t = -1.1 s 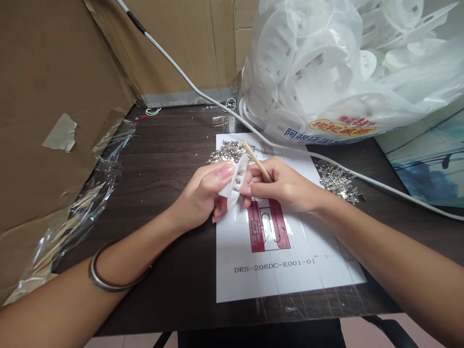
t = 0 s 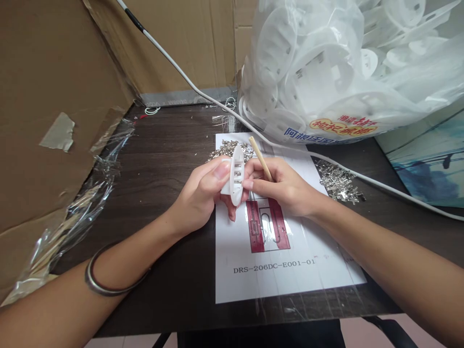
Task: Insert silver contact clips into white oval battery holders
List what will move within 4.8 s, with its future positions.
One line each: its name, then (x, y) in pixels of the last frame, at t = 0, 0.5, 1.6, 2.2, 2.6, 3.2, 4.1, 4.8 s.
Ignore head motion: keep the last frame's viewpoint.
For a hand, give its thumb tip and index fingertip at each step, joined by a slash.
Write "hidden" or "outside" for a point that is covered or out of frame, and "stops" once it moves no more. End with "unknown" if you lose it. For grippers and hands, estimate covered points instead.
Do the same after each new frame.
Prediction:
white oval battery holder: (236, 176) (236, 177) (237, 181) (237, 184) (240, 174) (239, 185) (239, 191) (239, 191)
wooden stick: (262, 160) (261, 159) (267, 163) (270, 159) (278, 156) (273, 154) stops
left hand: (235, 157)/(242, 186) (236, 159)/(241, 188) (231, 173)/(241, 189) (233, 178)/(246, 184) (262, 179)/(231, 175) (239, 175)/(247, 183) (238, 177)/(247, 190) unknown
right hand: (232, 192)/(254, 193) (235, 192)/(253, 197) (236, 197)/(249, 194) (239, 197)/(258, 192) (246, 164)/(239, 173) (239, 189)/(246, 169) (240, 199)/(249, 171) (243, 199)/(250, 171)

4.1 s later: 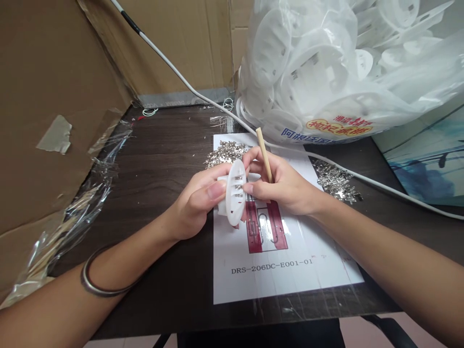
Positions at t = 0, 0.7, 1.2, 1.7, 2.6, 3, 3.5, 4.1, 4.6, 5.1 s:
white oval battery holder: (236, 192) (236, 193) (236, 192) (236, 194) (234, 189) (235, 192) (237, 198) (236, 198) (235, 203) (239, 171)
right hand: (237, 201)/(246, 172) (240, 200)/(247, 172) (239, 203)/(247, 171) (238, 204)/(247, 173) (236, 203)/(244, 172) (239, 194)/(246, 172) (239, 196)/(248, 178) (238, 199)/(248, 178) (235, 203)/(248, 183) (229, 181)/(230, 169)

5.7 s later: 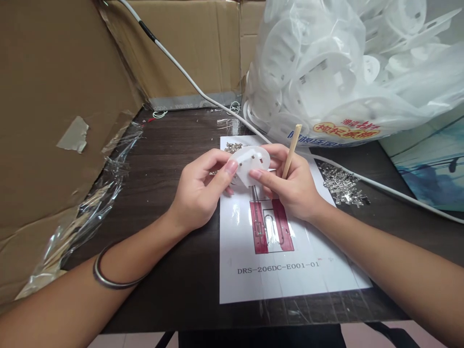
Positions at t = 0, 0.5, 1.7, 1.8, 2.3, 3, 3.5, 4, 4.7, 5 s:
white oval battery holder: (249, 166) (252, 172) (255, 195) (256, 196) (259, 193) (258, 192) (252, 176) (249, 172) stops
wooden stick: (291, 153) (283, 153) (281, 167) (281, 168) (285, 161) (286, 160) (287, 156) (291, 153) (291, 151) (292, 149)
left hand: (241, 160)/(239, 172) (259, 186)/(243, 183) (263, 213)/(239, 227) (264, 212)/(240, 228) (266, 186)/(243, 221) (260, 189)/(238, 219) (249, 174)/(239, 207) (260, 183)/(241, 202) (255, 187)/(240, 199) (255, 185)/(237, 202)
right hand: (243, 179)/(253, 156) (245, 162)/(244, 152) (238, 190)/(238, 185) (238, 191)/(239, 186) (248, 177)/(242, 178) (247, 179)/(251, 171) (251, 177)/(247, 170) (265, 165)/(247, 163) (258, 166)/(240, 160) (258, 165)/(241, 162)

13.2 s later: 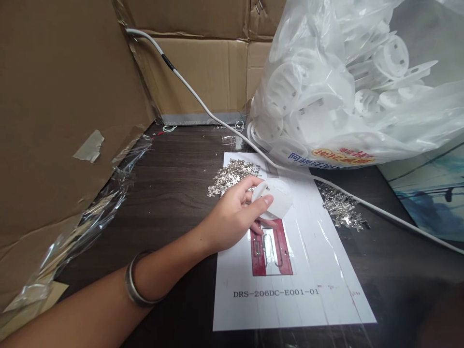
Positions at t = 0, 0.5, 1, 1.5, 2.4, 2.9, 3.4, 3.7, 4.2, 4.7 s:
white oval battery holder: (273, 198) (273, 198) (250, 165) (237, 159) (237, 170) (241, 182) (245, 188) (248, 194) stops
wooden stick: hidden hidden (415, 205) (281, 168) (294, 168) (310, 172) (302, 167) (288, 171) stops
silver contact clip: hidden hidden hidden hidden (264, 176) (263, 170) (261, 178) (255, 183) stops
left hand: (286, 199)/(267, 193) (282, 198)/(268, 191) (258, 172)/(250, 168) (238, 172)/(236, 167) (247, 169)/(228, 157) (251, 178)/(234, 166) (262, 171)/(243, 174) (238, 162)/(253, 178) (245, 162)/(254, 181) (248, 154)/(254, 177)

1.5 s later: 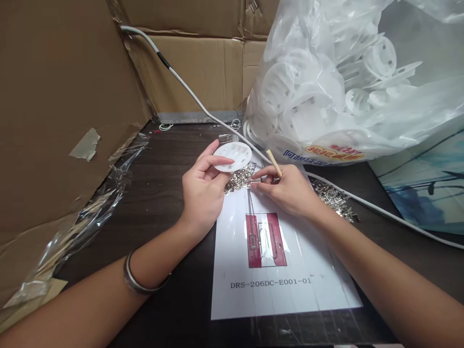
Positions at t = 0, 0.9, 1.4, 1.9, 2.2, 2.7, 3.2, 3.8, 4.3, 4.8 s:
white oval battery holder: (233, 157) (233, 167) (237, 178) (240, 184) (243, 189) (245, 189) (243, 186) (242, 189) (243, 192) (243, 194)
wooden stick: (276, 165) (288, 165) (302, 168) (294, 163) (282, 168) (282, 169) (279, 167) (270, 172) (268, 175) (266, 176)
silver contact clip: hidden (260, 173) (258, 167) (256, 174) (250, 179) (250, 179) (249, 177) (247, 179) (248, 182) (248, 183)
left hand: (234, 169)/(232, 164) (242, 166)/(224, 154) (246, 174)/(230, 163) (257, 167)/(239, 171) (233, 159)/(249, 175) (240, 158)/(249, 178) (242, 150)/(249, 173) (234, 153)/(246, 175) (237, 153)/(262, 191) (236, 159)/(263, 189)
right hand: (250, 186)/(251, 185) (259, 175)/(264, 176) (258, 169)/(257, 169) (252, 178)/(266, 180) (250, 180)/(266, 184) (250, 182)/(263, 186) (252, 174)/(263, 184) (250, 179)/(261, 191) (251, 182)/(262, 196) (249, 183)/(262, 195)

